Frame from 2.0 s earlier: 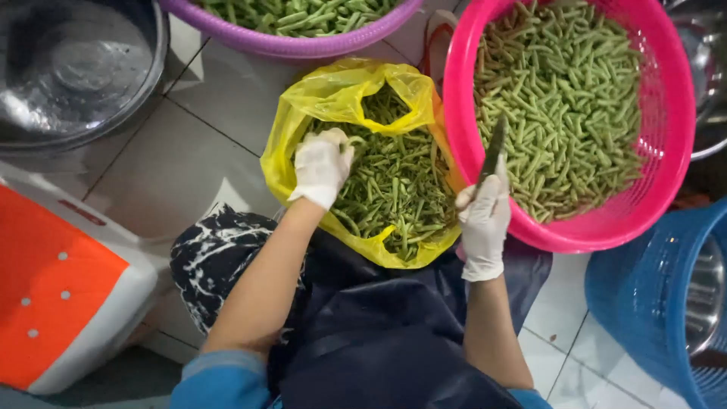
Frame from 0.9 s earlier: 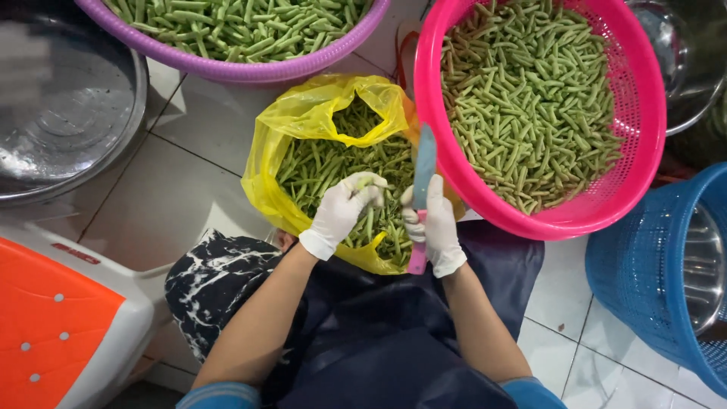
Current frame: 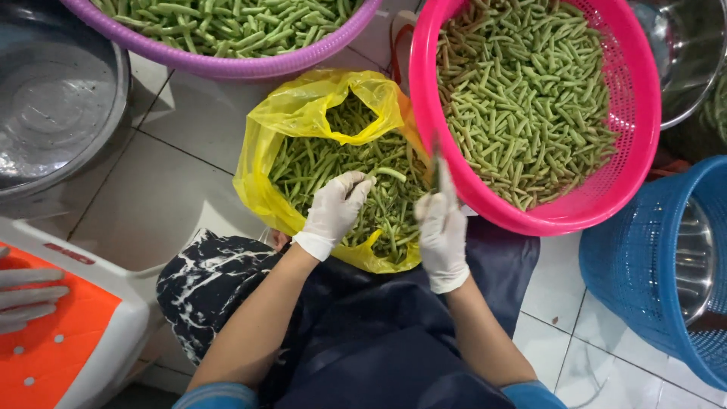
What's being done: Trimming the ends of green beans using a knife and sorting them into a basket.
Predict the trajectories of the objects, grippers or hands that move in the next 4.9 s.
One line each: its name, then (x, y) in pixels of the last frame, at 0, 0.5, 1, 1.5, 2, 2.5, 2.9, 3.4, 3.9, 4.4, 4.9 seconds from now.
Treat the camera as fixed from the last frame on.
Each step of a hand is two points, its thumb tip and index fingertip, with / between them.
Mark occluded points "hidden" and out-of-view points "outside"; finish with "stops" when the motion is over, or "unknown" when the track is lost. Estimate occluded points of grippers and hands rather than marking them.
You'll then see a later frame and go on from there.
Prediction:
knife with pink handle: (437, 193) (470, 179) (402, 196) (403, 193) (539, 158) (429, 188) (394, 189) (403, 193) (398, 196) (410, 198) hidden
green bean: (384, 173) (378, 175) (372, 178) (373, 203) hidden hidden hidden hidden hidden hidden hidden
green bean: hidden hidden hidden hidden hidden hidden (365, 183) (374, 203) (382, 202) (388, 200) (375, 198)
left hand: (373, 185)/(370, 181) (385, 196)/(391, 182) (363, 177)/(356, 173) (390, 197)/(382, 190) (340, 177)/(325, 170) (324, 184)/(313, 176) (346, 200)/(344, 198) (357, 199)/(354, 202) (383, 198)/(382, 192) (380, 201)/(383, 202) (372, 203)/(374, 197)
right hand: (431, 193)/(431, 163) (465, 185)/(458, 161) (412, 198)/(395, 193) (406, 173)/(402, 180) (496, 155)/(514, 150) (409, 190)/(410, 176) (367, 188)/(373, 172) (384, 184)/(398, 167) (375, 210)/(399, 173) (373, 205)/(412, 160) (395, 198)/(386, 170)

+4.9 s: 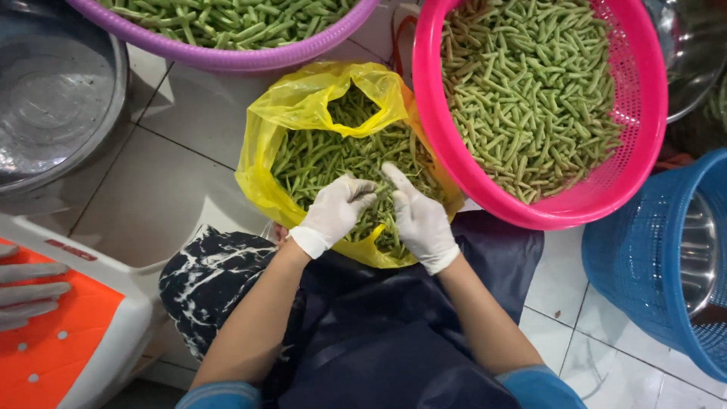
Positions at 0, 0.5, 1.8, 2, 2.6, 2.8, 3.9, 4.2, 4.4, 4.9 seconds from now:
knife with pink handle: hidden hidden (414, 193) (483, 169) (457, 175) (426, 182) (415, 190) (448, 197) (422, 195) (429, 187)
green bean: hidden hidden hidden hidden hidden (362, 168) (392, 190) (304, 149) (332, 142) (389, 190)
left hand: (374, 194)/(376, 188) (376, 191)/(374, 195) (385, 186)/(377, 175) (373, 171)/(365, 156) (320, 162)/(314, 159) (356, 175)/(352, 170) (389, 196)/(396, 189) (300, 144)/(317, 135) (319, 146)/(328, 131) (383, 195)/(383, 199)
right hand: (398, 188)/(389, 160) (394, 185)/(395, 184) (389, 190)/(394, 181) (475, 161)/(472, 157) (440, 165)/(440, 153) (404, 180)/(411, 164) (432, 172)/(395, 192) (464, 181)/(430, 193) (433, 189)/(431, 168) (410, 183)/(425, 159)

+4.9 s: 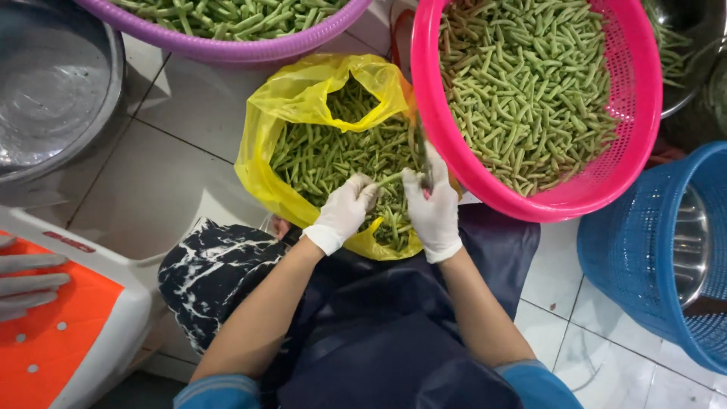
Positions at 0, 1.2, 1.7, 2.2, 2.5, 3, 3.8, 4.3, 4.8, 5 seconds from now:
knife with pink handle: (426, 176) (474, 147) (461, 156) (449, 164) (422, 179) (414, 181) (402, 184) (415, 177) (490, 137) (406, 186)
green bean: hidden hidden hidden (408, 172) (380, 191) (380, 177) (363, 156) (387, 177) (383, 192) (387, 192)
left hand: (380, 186)/(380, 190) (381, 191)/(383, 182) (318, 158)/(326, 157) (373, 189)/(389, 186) (347, 170)/(365, 159) (379, 185)/(375, 176) (357, 167)/(370, 162) (375, 188)/(381, 196) (378, 196)/(370, 156) (382, 204)/(379, 159)
right hand: (407, 173)/(422, 149) (460, 150)/(459, 142) (455, 151)/(451, 139) (420, 157)/(419, 155) (393, 182)/(392, 171) (402, 183)/(389, 157) (404, 187)/(406, 169) (400, 190)/(403, 151) (476, 148)/(504, 122) (407, 177)/(420, 162)

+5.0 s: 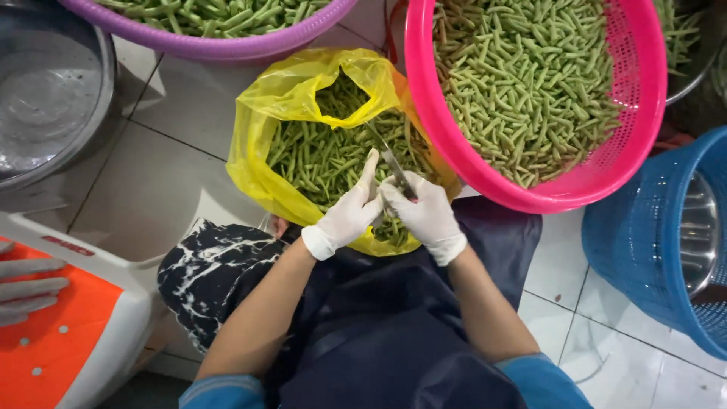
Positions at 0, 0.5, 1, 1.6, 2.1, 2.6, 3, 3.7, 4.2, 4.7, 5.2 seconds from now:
knife with pink handle: (402, 182) (450, 157) (510, 125) (415, 170) (422, 170) (403, 167) (404, 177) (405, 182) (419, 174) (443, 167) (405, 181)
green bean: hidden hidden hidden hidden (392, 185) (384, 171) (386, 175) (302, 127) (386, 173) (393, 191) (360, 167)
left hand: (378, 200)/(374, 154) (378, 194)/(385, 195) (322, 150)/(311, 150) (330, 142)/(322, 135) (390, 192)/(386, 167) (379, 182)/(376, 170) (380, 183)/(377, 178) (302, 139)/(309, 131) (382, 182)/(375, 188) (393, 192)/(397, 191) (372, 167)/(365, 162)
right hand: (402, 172)/(415, 156) (391, 193)/(380, 176) (513, 136)/(542, 104) (413, 171)/(411, 152) (398, 166)/(401, 158) (414, 173)/(400, 153) (411, 169)/(397, 168) (409, 181)/(403, 197) (407, 174)/(419, 142) (440, 154)/(442, 144) (418, 174)/(387, 203)

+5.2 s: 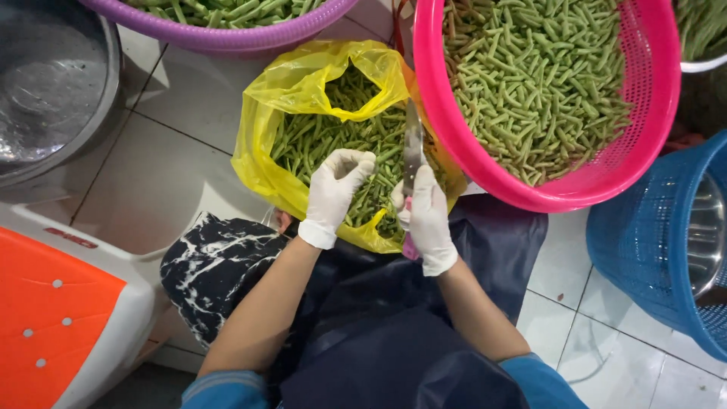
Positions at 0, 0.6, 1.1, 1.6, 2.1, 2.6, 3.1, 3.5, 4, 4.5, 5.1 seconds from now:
knife with pink handle: (411, 177) (416, 173) (555, 146) (481, 166) (434, 167) (424, 171) (403, 171) (429, 186) (398, 169) (410, 173) (431, 174)
green bean: hidden hidden hidden (316, 148) (348, 158) (383, 170) (387, 174) (334, 149) (350, 166) (378, 172) (373, 179)
left hand: (378, 162)/(371, 158) (406, 193)/(396, 181) (328, 166)/(312, 156) (319, 168)/(307, 161) (358, 181)/(340, 162) (377, 188)/(371, 180) (379, 184)/(386, 183) (315, 132)/(325, 135) (357, 161)/(358, 154) (363, 164)/(371, 157) (364, 163)/(375, 152)
right hand: (425, 170)/(393, 200) (423, 164)/(406, 163) (523, 130)/(564, 120) (458, 161)/(462, 147) (404, 155)/(408, 159) (422, 173)/(422, 139) (414, 169)/(397, 170) (444, 166)/(411, 178) (409, 173)/(395, 156) (425, 156)/(397, 179) (414, 169)/(412, 163)

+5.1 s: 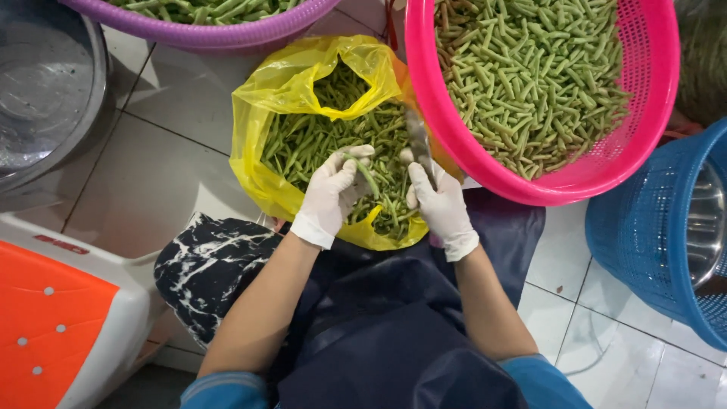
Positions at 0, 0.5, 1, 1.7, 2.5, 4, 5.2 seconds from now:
knife with pink handle: (425, 168) (454, 157) (442, 168) (411, 166) (395, 173) (452, 183) (465, 163)
green bean: hidden hidden hidden (374, 176) hidden (338, 155) hidden
left hand: (356, 158)/(368, 147) (383, 189)/(369, 153) (299, 150)/(297, 151) (376, 185)/(377, 182) (374, 189)/(371, 192) (331, 148)/(337, 141) (378, 169)/(371, 142)
right hand: (408, 164)/(406, 158) (440, 157)/(442, 135) (428, 168)/(425, 150) (411, 160)/(396, 153) (396, 172)/(400, 169) (462, 165)/(431, 181) (442, 151)/(434, 161)

